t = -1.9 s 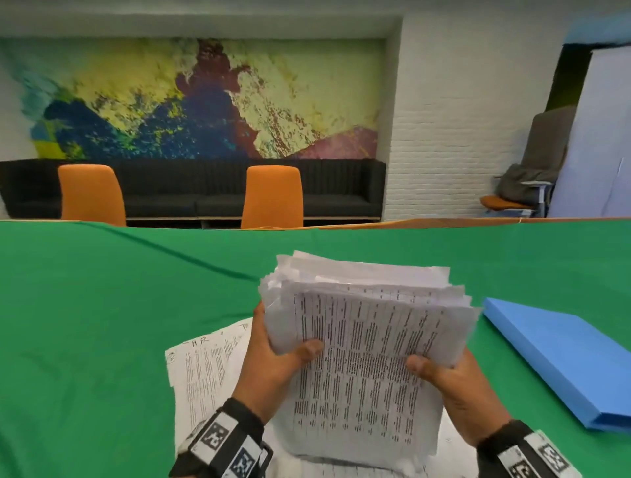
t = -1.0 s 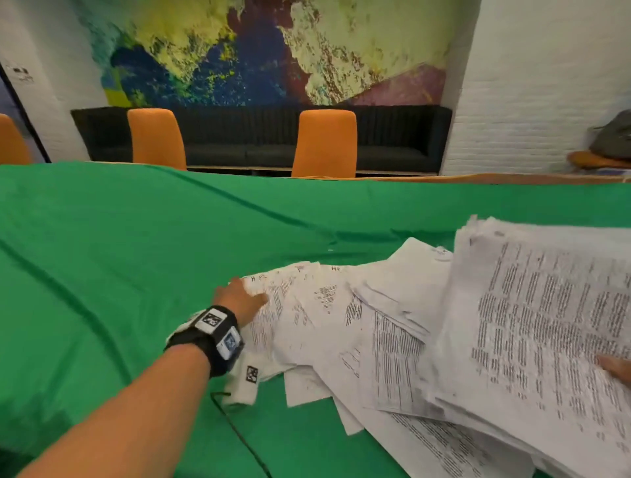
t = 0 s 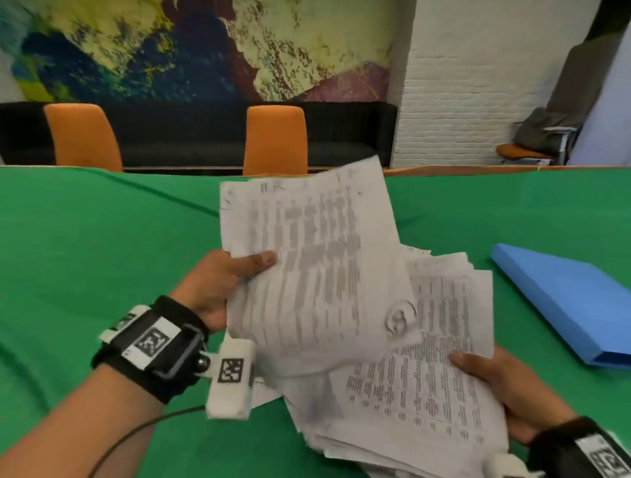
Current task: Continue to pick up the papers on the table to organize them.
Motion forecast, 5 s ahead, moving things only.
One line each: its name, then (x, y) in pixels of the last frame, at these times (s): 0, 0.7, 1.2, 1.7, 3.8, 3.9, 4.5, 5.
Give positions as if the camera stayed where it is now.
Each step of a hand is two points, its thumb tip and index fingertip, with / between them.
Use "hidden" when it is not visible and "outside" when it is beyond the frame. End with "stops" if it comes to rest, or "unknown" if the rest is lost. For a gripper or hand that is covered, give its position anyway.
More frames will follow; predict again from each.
thick stack of printed papers: (419, 379) (418, 394) (416, 382) (419, 369) (397, 393) (408, 412) (419, 385) (459, 209)
printed sheet marked HR and TF: (311, 266) (417, 384) (416, 377) (419, 366) (400, 380) (411, 405) hidden hidden
printed table sheets marked HR: (269, 314) (274, 311) (282, 306) (231, 201) (285, 241) (360, 300) (414, 375) (442, 229)
left hand: (274, 261)/(281, 254) (274, 313)/(251, 298) (268, 305)/(249, 291) (137, 169)/(148, 153) (259, 249)/(256, 233) (315, 286)/(323, 276) (374, 350)/(348, 298) (369, 239)/(342, 212)
right hand: (451, 363)/(437, 347) (457, 368)/(448, 355) (457, 372)/(446, 361) (459, 371)/(448, 356) (476, 388)/(449, 364) (475, 384)/(454, 368) (458, 374)/(449, 351) (475, 258)/(499, 224)

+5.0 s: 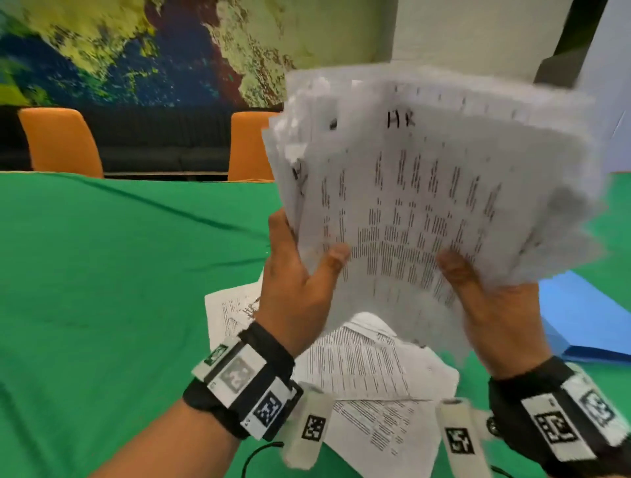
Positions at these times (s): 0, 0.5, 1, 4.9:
thick stack of printed papers: (424, 212) (388, 311) (391, 316) hidden
printed table sheets marked HR: (414, 232) (384, 326) (385, 333) hidden
printed sheet with two red dots: (380, 426) (380, 426) (380, 426) (247, 437)
left hand: (342, 242)/(315, 216) (334, 308)/(304, 270) (329, 295)/(302, 270) (183, 378)/(172, 379)
right hand: (441, 259)/(461, 226) (437, 312)/(423, 296) (436, 329)/(432, 306) unknown

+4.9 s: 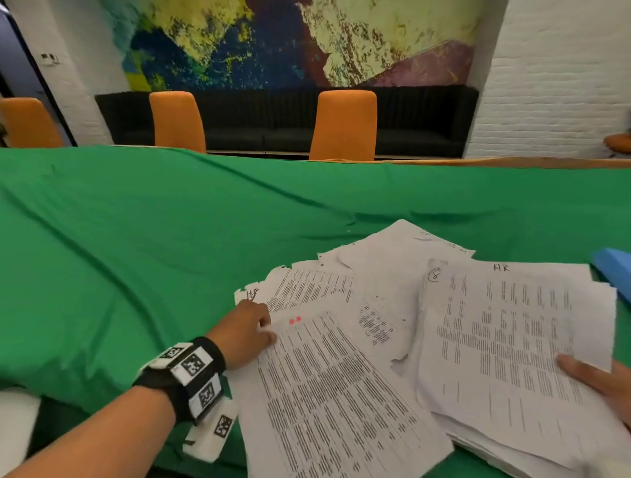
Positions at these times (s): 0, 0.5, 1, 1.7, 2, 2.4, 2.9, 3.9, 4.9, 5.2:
thick stack of printed papers: hidden (513, 365) (575, 382) (475, 373) (471, 368) (479, 366) (494, 385) (485, 387) (476, 374) (478, 371)
printed sheet with two red dots: (333, 394) (344, 411) (453, 337) (472, 347) (474, 345) (465, 345) (461, 333) (457, 337) (466, 344) (473, 348)
left hand: (278, 331)/(270, 329) (292, 387)/(299, 337) (425, 228)/(425, 238) (467, 264)/(466, 235) (602, 462)/(575, 394) (614, 451)/(555, 383) (495, 373)/(523, 350) (478, 372)/(532, 382) (537, 397)/(543, 337) (561, 428)/(568, 402)

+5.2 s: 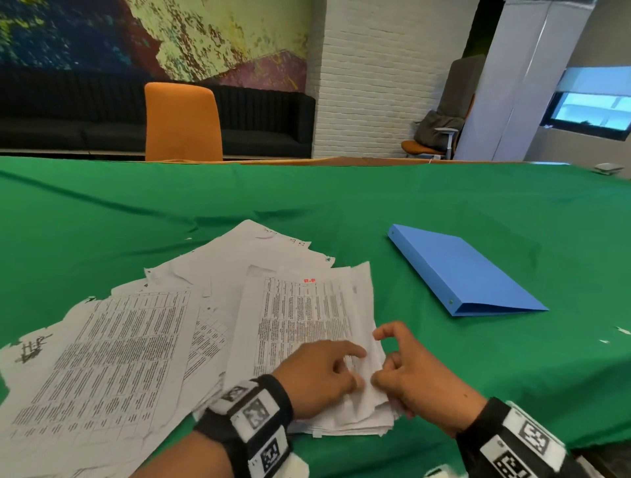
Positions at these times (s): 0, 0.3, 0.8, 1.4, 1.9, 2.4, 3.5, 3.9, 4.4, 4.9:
thick stack of printed papers: (306, 350) (311, 356) (311, 356) (319, 347) (315, 351) (318, 350) (337, 348) (335, 349) (334, 350) (330, 347)
printed sheet with two red dots: (301, 330) (309, 337) (309, 337) (318, 334) (312, 341) (317, 341) hidden hidden hidden hidden
bunch of torn-edged printed sheets: (116, 355) (116, 355) (116, 355) (116, 355) (136, 357) (41, 303) (310, 343) (312, 346) (312, 347) (317, 342)
left hand: (362, 376)/(368, 352) (371, 402)/(371, 370) (352, 393)/(340, 347) (280, 331)/(280, 317) (58, 346)/(24, 384) outside (226, 293)/(229, 305) (254, 319)/(257, 300) (232, 306)/(228, 321) (240, 298)/(251, 314)
right hand: (377, 383)/(370, 341) (390, 380)/(397, 390) (366, 319)/(371, 335) (359, 329)/(352, 326) (347, 347)/(347, 335) (359, 344)/(348, 328) (378, 345)/(367, 341) (362, 330)/(353, 332) (372, 327)/(363, 339) (371, 316)/(358, 334)

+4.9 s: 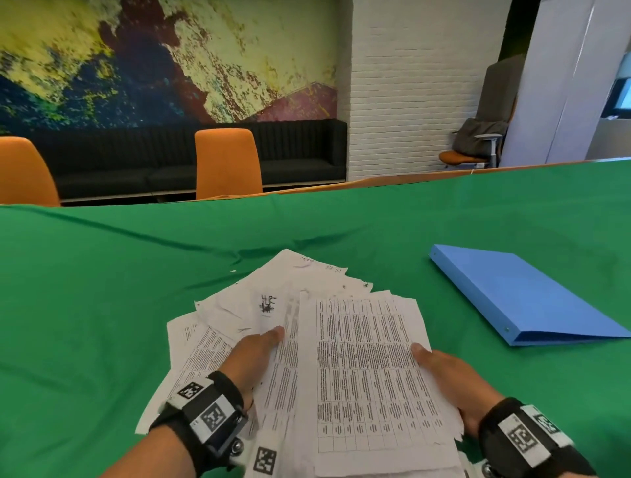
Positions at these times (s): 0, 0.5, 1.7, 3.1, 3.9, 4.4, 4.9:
thick stack of printed papers: (373, 382) (377, 381) (370, 394) (342, 308) (349, 316) (354, 339) (360, 359)
bunch of torn-edged printed sheets: (360, 375) (371, 373) (364, 386) (325, 317) (328, 335) (343, 351) (356, 365)
ragged printed sheets with handwriting along the bottom: (192, 370) (192, 370) (185, 393) (97, 405) (184, 420) (223, 400) (283, 371)
left hand: (280, 330)/(292, 347) (314, 349)/(314, 358) (126, 386)/(135, 367) (260, 261)/(243, 197) (147, 409)/(101, 372) unknown
right hand: (415, 348)/(402, 367) (404, 365)/(399, 367) (397, 368)/(393, 374) (383, 322)/(376, 290) (380, 315)/(374, 282) unknown

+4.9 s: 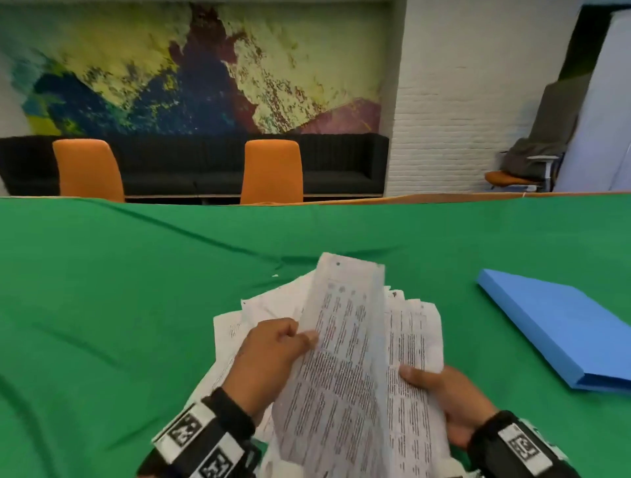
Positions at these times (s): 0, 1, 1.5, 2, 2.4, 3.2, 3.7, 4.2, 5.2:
thick stack of printed papers: (404, 379) (393, 396) (389, 409) (375, 401) (386, 407) (374, 422) (374, 420) (368, 428) (371, 428)
bunch of torn-edged printed sheets: (404, 384) (394, 397) (389, 403) (379, 391) hidden hidden hidden hidden hidden
ragged printed sheets with handwriting along the bottom: (335, 379) (359, 389) (318, 319) (295, 271) (370, 385) (362, 395) (362, 390) (355, 407) (342, 407)
left hand: (315, 329)/(312, 341) (312, 333)/(313, 349) (278, 280)/(278, 284) (252, 268)/(252, 249) (320, 354)/(320, 331) (302, 392)/(299, 394) (319, 403)/(316, 399) (305, 466)/(310, 389) outside
right hand: (398, 375)/(388, 365) (404, 365)/(390, 372) (402, 379)/(394, 371) (400, 376)/(393, 373) (423, 336)/(396, 355) (403, 384)/(393, 371) (401, 384)/(391, 369) (397, 390)/(388, 371) (399, 368)/(386, 370)

